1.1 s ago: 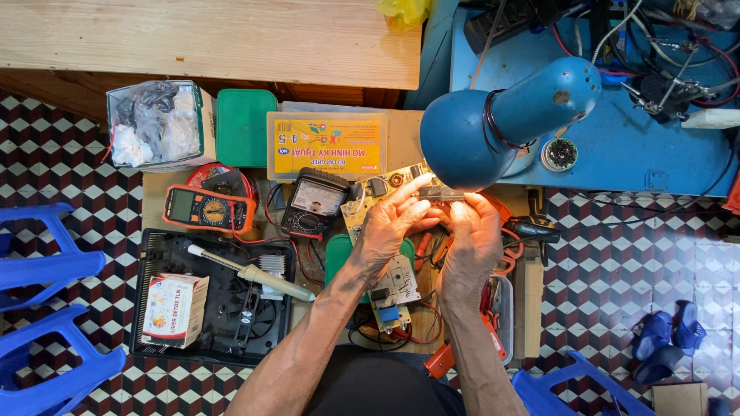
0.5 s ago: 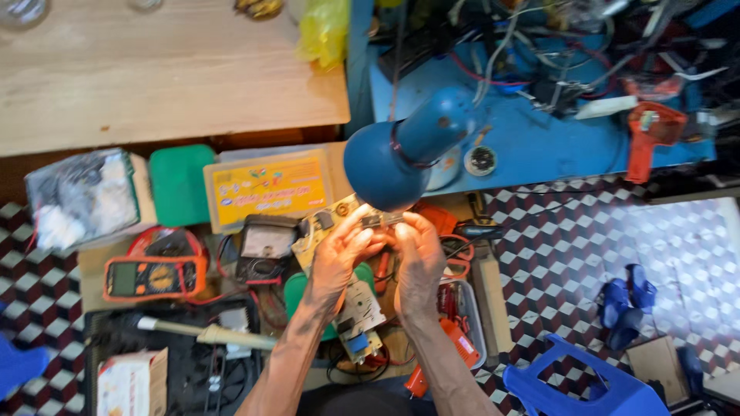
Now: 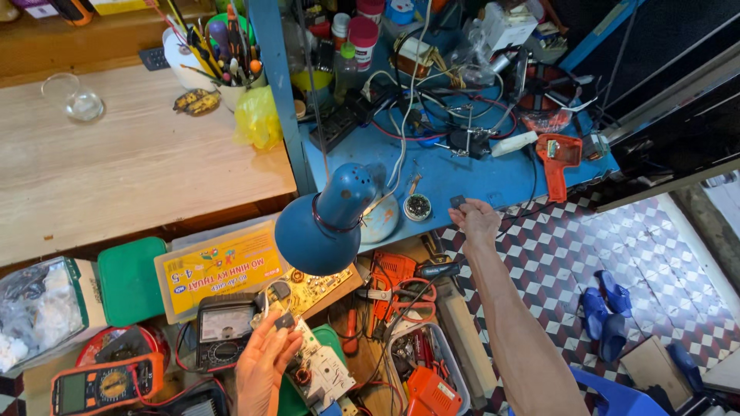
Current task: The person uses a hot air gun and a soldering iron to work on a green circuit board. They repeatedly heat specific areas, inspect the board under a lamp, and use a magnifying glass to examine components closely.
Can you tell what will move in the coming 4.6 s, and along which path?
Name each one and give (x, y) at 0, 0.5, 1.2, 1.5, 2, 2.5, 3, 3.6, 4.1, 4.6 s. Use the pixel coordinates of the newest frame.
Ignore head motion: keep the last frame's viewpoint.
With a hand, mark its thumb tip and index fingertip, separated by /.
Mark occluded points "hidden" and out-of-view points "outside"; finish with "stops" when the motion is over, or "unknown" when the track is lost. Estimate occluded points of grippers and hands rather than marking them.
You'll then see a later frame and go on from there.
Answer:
black magnifying glass with stand: (465, 142) (465, 142) (524, 155) (497, 228) (350, 290) (336, 285) stops
small black chip: (284, 321) (292, 315) (321, 282) (333, 275) (332, 275) (330, 276) (332, 276) (330, 272) stops
small black chip: (458, 201) (450, 184) stops
left hand: (281, 330)/(279, 310) (286, 325)/(284, 310) (318, 292)/(315, 274) (323, 273)/(321, 256) (336, 281)/(327, 258) (322, 290)/(326, 266) (330, 293)/(328, 274) (326, 294)/(326, 273) (330, 294)/(326, 272) (321, 287)/(322, 270)
right hand: (465, 203)/(466, 198) (490, 131)/(500, 123) (518, 145)/(511, 153) (492, 265)/(485, 263) (366, 329)/(361, 325) (349, 322)/(344, 313) stops

